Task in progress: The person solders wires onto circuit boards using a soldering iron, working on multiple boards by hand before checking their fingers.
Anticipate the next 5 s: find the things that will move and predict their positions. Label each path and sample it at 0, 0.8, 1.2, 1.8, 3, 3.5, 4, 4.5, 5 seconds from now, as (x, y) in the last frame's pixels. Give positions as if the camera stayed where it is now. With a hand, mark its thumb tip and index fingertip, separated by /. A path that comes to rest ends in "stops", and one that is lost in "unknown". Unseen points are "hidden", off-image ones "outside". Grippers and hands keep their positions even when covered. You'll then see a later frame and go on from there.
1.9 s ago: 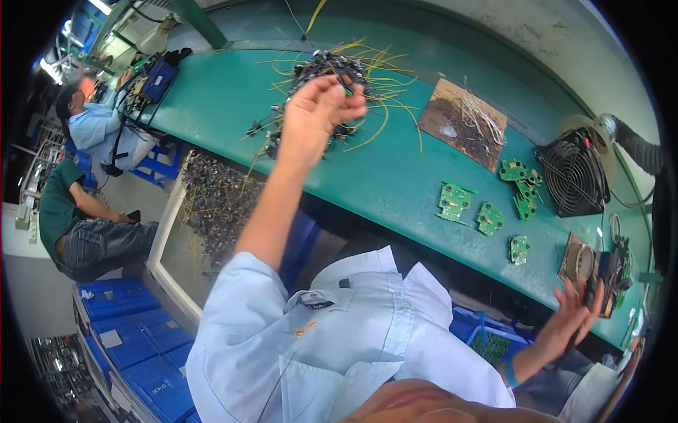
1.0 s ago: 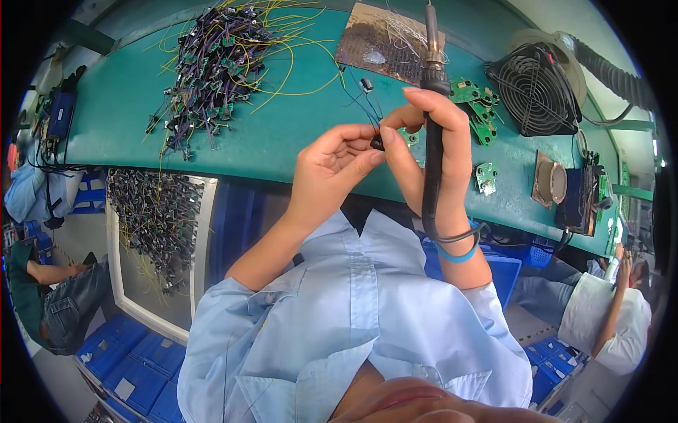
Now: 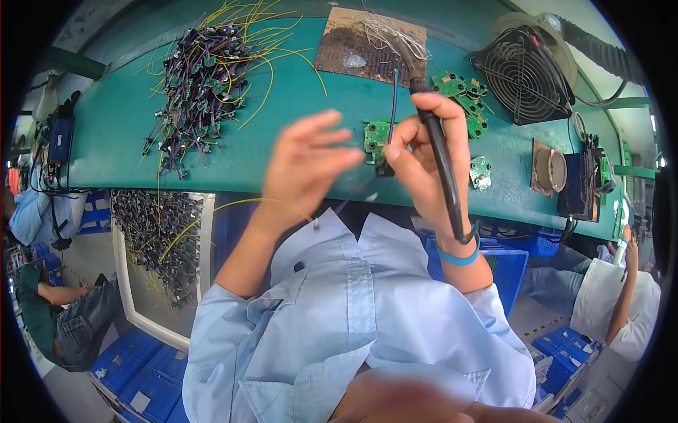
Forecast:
soldering iron: (424, 100) (427, 105) (434, 101) (434, 101) (611, 213) (610, 195) stops
wire harness with small components: (385, 166) (361, 158) (379, 149) (382, 148) (260, 160) (255, 161) (255, 151) (267, 142) (268, 146)
left hand: (335, 173)/(347, 161) (355, 149)/(355, 147) (361, 159)/(361, 159) (368, 159)/(367, 160) (247, 106)/(243, 110) (249, 116)/(247, 120) (239, 106)/(238, 113) (247, 100)/(247, 107) (246, 105)/(246, 112)
right hand: (381, 151)/(404, 97) (374, 161)/(393, 111) (379, 163)/(406, 102) (382, 168)/(408, 105) (622, 202)/(616, 189) unknown

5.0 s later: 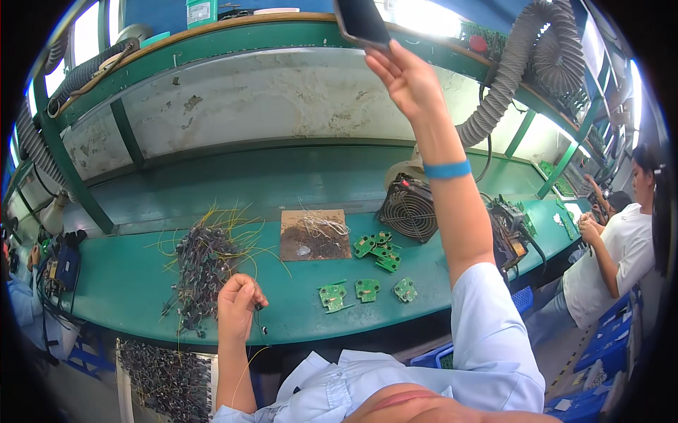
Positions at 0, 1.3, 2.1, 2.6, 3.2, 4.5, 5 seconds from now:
soldering iron: (509, 217) (509, 217) (519, 236) (410, 258) (353, 255) (373, 286) (376, 320)
wire harness with small components: (260, 312) (253, 270) (259, 260) (269, 319) (284, 313) (274, 308) (271, 314)
left hand: (242, 288)/(242, 292) (284, 253)/(279, 260) (282, 253)/(273, 256) (291, 300)/(286, 300) (325, 328)/(323, 329) (317, 316)/(315, 316) (314, 317)/(313, 316)
right hand: (384, 46)/(373, 43) (518, 242)/(499, 223) (521, 277)/(514, 259) (402, 270)/(407, 250) (347, 264)/(346, 252) (367, 300)/(373, 281) (375, 331)/(378, 314)

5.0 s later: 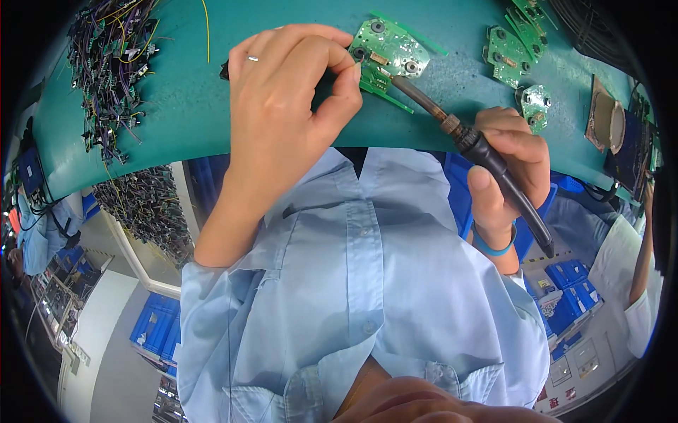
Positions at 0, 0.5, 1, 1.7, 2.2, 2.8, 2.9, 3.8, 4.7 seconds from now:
soldering iron: (476, 147) (471, 161) (491, 64) (426, 17) (544, 116) (476, 139) (475, 139) (413, 31) (529, 118)
green circuit board with side rails: (389, 56) (374, 60) (375, 54) (373, 46) (374, 53) (370, 53) (370, 53) (369, 44) (370, 44)
wire harness with small components: (226, 72) (181, 90) (195, 81) (302, 99) (218, 73) (210, 80) (209, 81) hidden (297, 160)
left hand: (333, 74)/(330, 74) (308, 80)/(306, 80) (307, 76)/(306, 75) (328, 79)/(320, 76) (329, 86)/(328, 86) (324, 84)/(323, 84) (324, 84)/(323, 84) (311, 73)/(326, 61) (308, 82)/(337, 68)
right hand: (459, 167)/(483, 134) (455, 192)/(485, 151) (424, 70)/outside (422, 50)/outside (523, 153)/(542, 84) (459, 175)/(478, 122) (459, 176)/(479, 123) (379, 60)/outside (501, 166)/(538, 98)

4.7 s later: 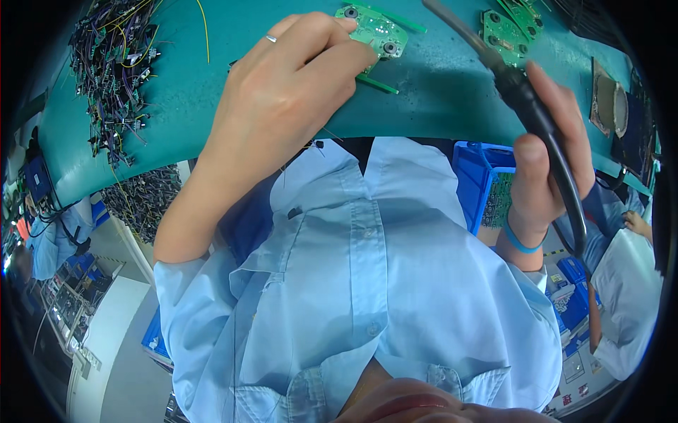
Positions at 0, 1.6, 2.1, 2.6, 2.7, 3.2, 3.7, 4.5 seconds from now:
soldering iron: (518, 92) (443, 33) (416, 13) (415, 11) (415, 8) (472, 45) (483, 124) (496, 108)
green circuit board with side rails: (374, 38) (371, 53) (371, 51) (368, 56) (372, 54) (367, 75) (363, 74) (362, 66)
wire harness with small components: (312, 145) hidden (249, 68) (348, 112) (369, 125) (290, 152) (283, 144) (279, 143)
right hand: (497, 135)/(523, 73) (433, 62)/(444, 0) (387, 57)/outside (388, 50)/outside (382, 49)/outside (448, 111)/(461, 27) (468, 155)/(495, 106) (484, 135)/(504, 93)

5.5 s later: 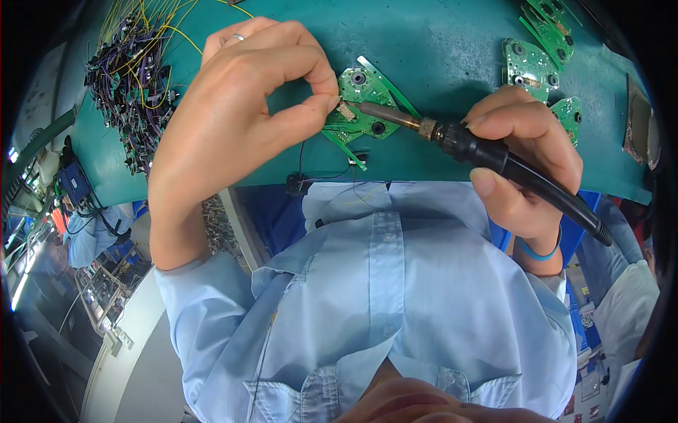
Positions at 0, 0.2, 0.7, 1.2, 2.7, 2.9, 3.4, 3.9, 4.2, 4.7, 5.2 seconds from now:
soldering iron: (464, 144) (463, 143) (479, 138) (511, 107) (570, 120) (563, 121) (424, 34) (419, 37) (414, 37) (467, 15) (343, 18)
green circuit board with side rails: (368, 106) (367, 105) (367, 105) (50, 82) stops
green circuit board: (568, 117) (568, 117) (568, 117) (568, 117) (542, 136) (527, 141) (389, 76) (385, 83) (378, 83) (382, 103) (382, 103)
wire harness with small components: (298, 184) (297, 184) (297, 183) (334, 88) hidden hidden hidden hidden hidden hidden hidden
wire harness with small components: hidden hidden hidden hidden hidden hidden (193, 55) (109, 67) (70, 85) (208, 61) (311, 120)
left hand: (295, 101)/(295, 101) (296, 102)/(296, 100) (320, 98)/(317, 96) (344, 110)/(345, 49) unknown
right hand: (469, 187)/(466, 126) (468, 187)/(464, 126) (479, 185)/(483, 123) (491, 144)/(513, 100) (527, 159)/(536, 115) (505, 159)/(522, 117) (395, 100)/(371, 46) (392, 104)/(370, 50) (389, 104)/(365, 50) (405, 87)/(409, 28) (328, 114)/(283, 41)

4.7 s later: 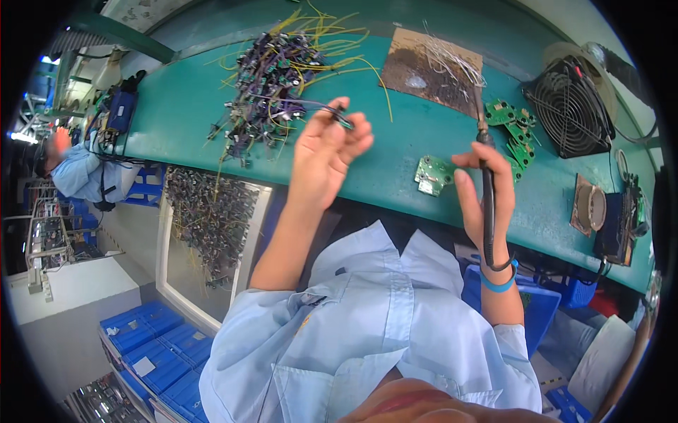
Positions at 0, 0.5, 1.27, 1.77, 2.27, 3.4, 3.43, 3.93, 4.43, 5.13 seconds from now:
soldering iron: (484, 146) (444, 131) (477, 155) (473, 171) (494, 162) (506, 160) (502, 160) (499, 151) (524, 151) (491, 125)
wire harness with small components: (339, 114) (391, 181) (443, 207) (444, 182) (448, 187) (408, 234) (407, 234) (357, 176) (355, 96) (355, 95)
left hand: (328, 133)/(329, 106) (401, 195)/(404, 170) (420, 223)/(434, 216) (434, 167)/(435, 164) (432, 186)/(430, 188) (433, 193)/(430, 196) (433, 193)/(430, 196) (387, 129)/(377, 136) (388, 85)/(376, 88) (389, 85)/(374, 85)
right hand: (441, 183)/(456, 148) (411, 176)/(422, 129) (442, 187)/(465, 134) (436, 200)/(462, 163) (450, 197)/(483, 152) (464, 192)/(491, 148) (464, 193)/(489, 149) (472, 186)/(487, 145) (517, 179)/(525, 141) (488, 139)/(491, 115)

